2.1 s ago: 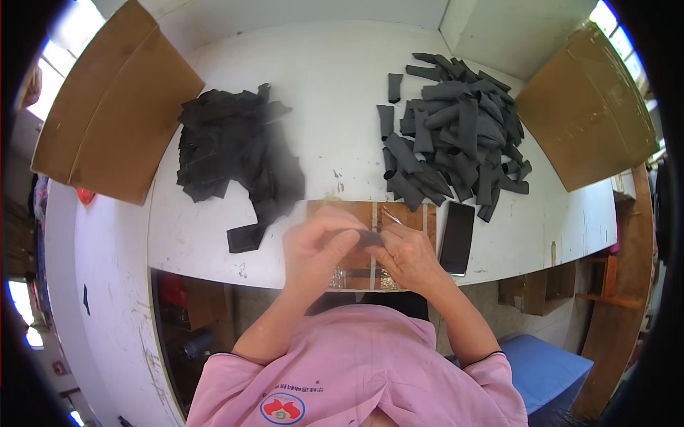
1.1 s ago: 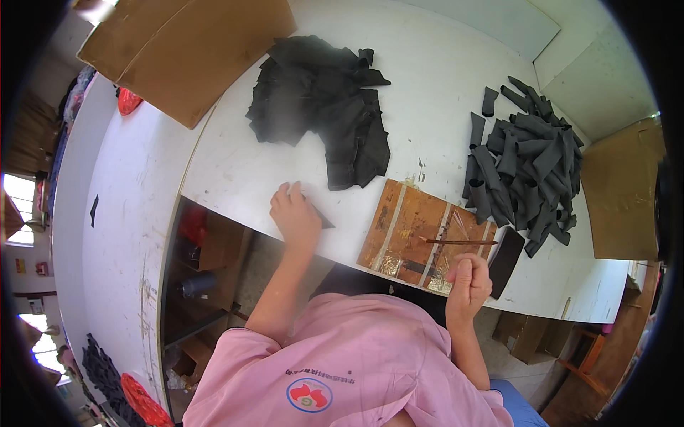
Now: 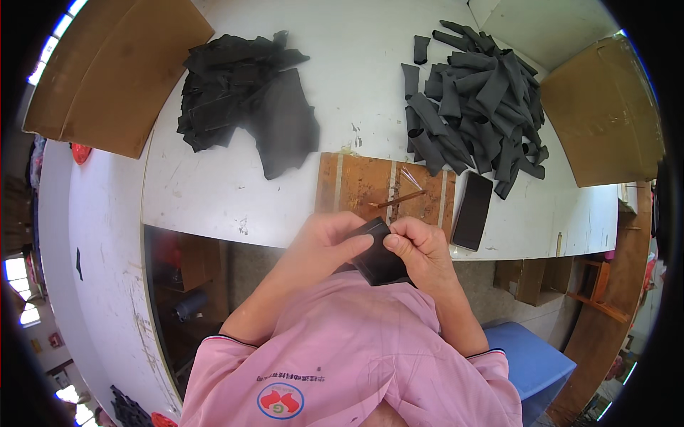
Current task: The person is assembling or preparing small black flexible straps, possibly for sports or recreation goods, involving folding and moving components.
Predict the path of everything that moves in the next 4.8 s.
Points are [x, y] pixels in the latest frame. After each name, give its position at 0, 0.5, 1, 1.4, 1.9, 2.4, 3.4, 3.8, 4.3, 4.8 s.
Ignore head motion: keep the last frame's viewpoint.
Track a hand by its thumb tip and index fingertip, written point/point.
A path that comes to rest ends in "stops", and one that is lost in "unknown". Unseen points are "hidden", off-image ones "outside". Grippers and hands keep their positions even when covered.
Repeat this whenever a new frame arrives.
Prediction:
black fabric strap: [376, 252] [376, 218] [388, 208] [399, 213] [400, 228] [409, 233] [404, 225] [385, 248] [378, 221] [386, 220]
left hand: [370, 246]/[373, 234] [336, 214]/[339, 210] [349, 199]/[355, 194] [384, 229]/[381, 200] [389, 250]/[390, 218] [387, 229]/[386, 229] [382, 234]/[376, 232] [371, 240]/[372, 237] [367, 228]/[365, 221] [371, 219]/[372, 202]
right hand: [385, 243]/[389, 238] [399, 220]/[391, 218] [401, 216]/[407, 220] [402, 222]/[416, 228] [396, 238]/[414, 237] [394, 242]/[402, 237] [399, 245]/[405, 239] [372, 265]/[395, 253] [379, 234]/[381, 228] [394, 231]/[390, 231]

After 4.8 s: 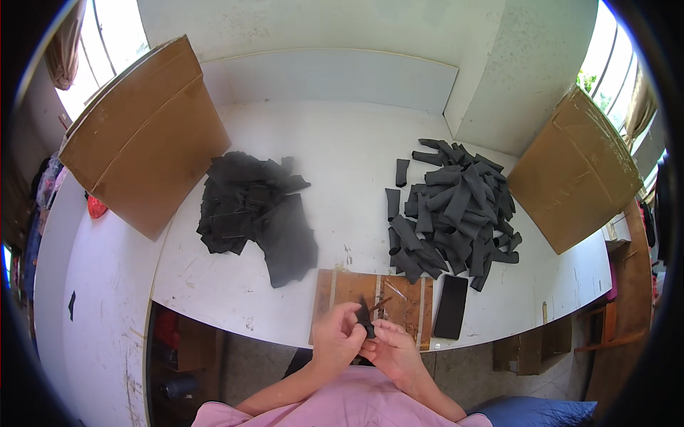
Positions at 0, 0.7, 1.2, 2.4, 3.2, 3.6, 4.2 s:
black fabric strap: [366, 319] [367, 320] [372, 345] [371, 304] [375, 309] [373, 311] [357, 305]
left hand: [358, 322]/[358, 309] [367, 333]/[373, 321] [370, 333]/[366, 323] [376, 301]/[379, 288] [398, 315]/[392, 309] [396, 312]/[394, 303] [354, 296]/[362, 292]
right hand: [377, 330]/[373, 330] [380, 331]/[384, 328] [386, 334]/[389, 336] [388, 288]/[386, 293] [373, 317]/[375, 313] [373, 317]/[378, 310] [371, 315]/[385, 313]

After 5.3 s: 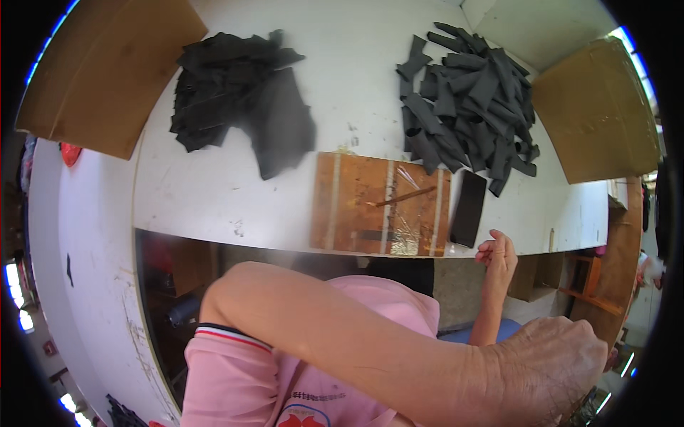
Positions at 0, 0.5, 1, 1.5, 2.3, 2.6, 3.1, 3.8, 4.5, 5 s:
large bunch of black straps: hidden hidden hidden hidden [474, 103] [461, 91] [450, 90] [545, 55] hidden hidden
left hand: [549, 399]/[541, 397] outside [495, 293]/[518, 264] [443, 210]/[441, 188] [430, 117]/[379, 104] [457, 105]/[408, 89] [431, 99]/[445, 98] [412, 125]/[409, 119] [410, 131]/[399, 122] [413, 131]/[405, 124]
right hand: [502, 236]/[491, 233] [479, 236]/[484, 224] [484, 239]/[496, 226] [545, 207]/[554, 200] [542, 94]/[542, 89] [501, 94]/[494, 84] [444, 130]/[453, 95] [555, 79]/[559, 60] unknown

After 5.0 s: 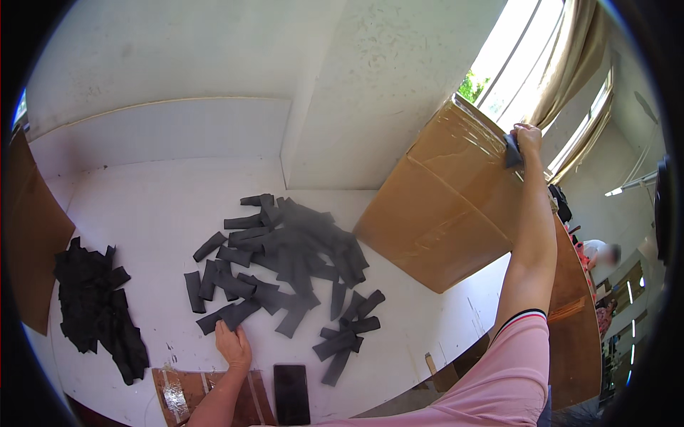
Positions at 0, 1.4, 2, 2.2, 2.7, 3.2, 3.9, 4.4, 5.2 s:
taped cardboard box: [449, 197] [464, 200] [464, 211] [455, 219] [455, 198] stops
bunch of black straps: hidden hidden hidden hidden hidden [288, 233] [285, 233] [293, 209] hidden
right hand: [512, 127]/[513, 127] [505, 173]/[518, 166] [434, 304]/[457, 314] [427, 315]/[451, 321] [503, 182]/[518, 174] [490, 159]/[510, 146] [270, 265]/[297, 219] [299, 218]/[304, 198] [531, 132]/[535, 125]

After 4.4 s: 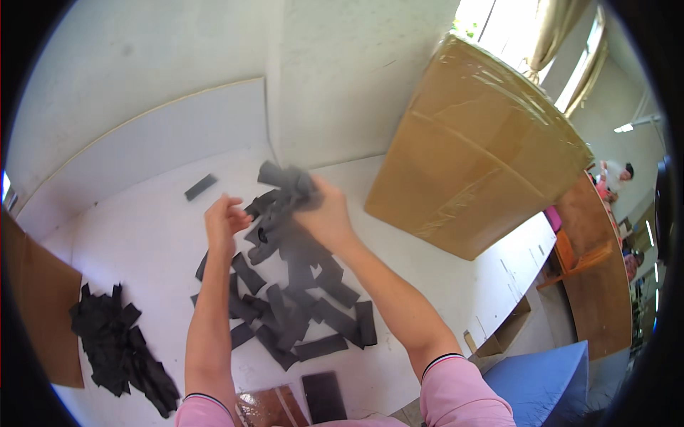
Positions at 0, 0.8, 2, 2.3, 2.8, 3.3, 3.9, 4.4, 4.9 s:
bunch of black straps: hidden [292, 314] [292, 314] [293, 314] [290, 298] [296, 307] [271, 327] [349, 233] [548, 26]
black fabric strap: hidden hidden hidden hidden hidden hidden [294, 358] [296, 342] [286, 343]
left hand: [226, 196]/[242, 206] [248, 222]/[240, 209] [197, 217]/[203, 209] [210, 260]/[207, 260] [263, 280]/[280, 286] [227, 305]/[211, 304] [221, 322]/[233, 317] [292, 356]/[284, 348] [284, 356]/[279, 354]
right hand: [297, 211]/[299, 186] [549, 69]/[550, 61] [339, 203]/[339, 200] [358, 312]/[379, 262] [292, 315]/[275, 281] [303, 297]/[304, 289] [279, 329]/[270, 315] [342, 251]/[356, 211] [553, 41]/[567, 29]

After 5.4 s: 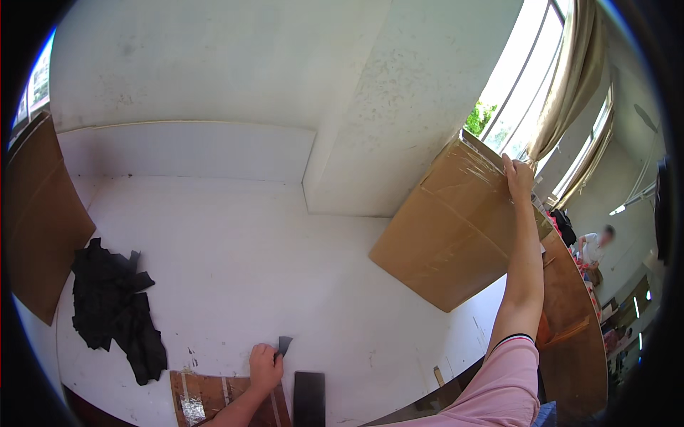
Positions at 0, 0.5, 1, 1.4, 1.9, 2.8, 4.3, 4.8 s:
taped cardboard box: [454, 219] [446, 237] [448, 241] [437, 244] stops
black fabric strap: [282, 347] [284, 346] [302, 326] [339, 347] hidden hidden hidden hidden
black fabric strap: hidden hidden hidden hidden hidden [134, 348] [165, 401] [180, 399]
left hand: [279, 358]/[275, 355] [280, 356]/[278, 353] [299, 336]/[298, 334] [329, 340]/[338, 339] outside [134, 356]/[133, 350] [158, 402]/[153, 396] [170, 406]/[162, 395]
right hand: [506, 156]/[512, 167] [484, 189]/[502, 193] [469, 196]/[483, 169] [337, 340]/[338, 340] [496, 180]/[485, 156] outside [178, 407]/[174, 402] [183, 415]/[185, 418]

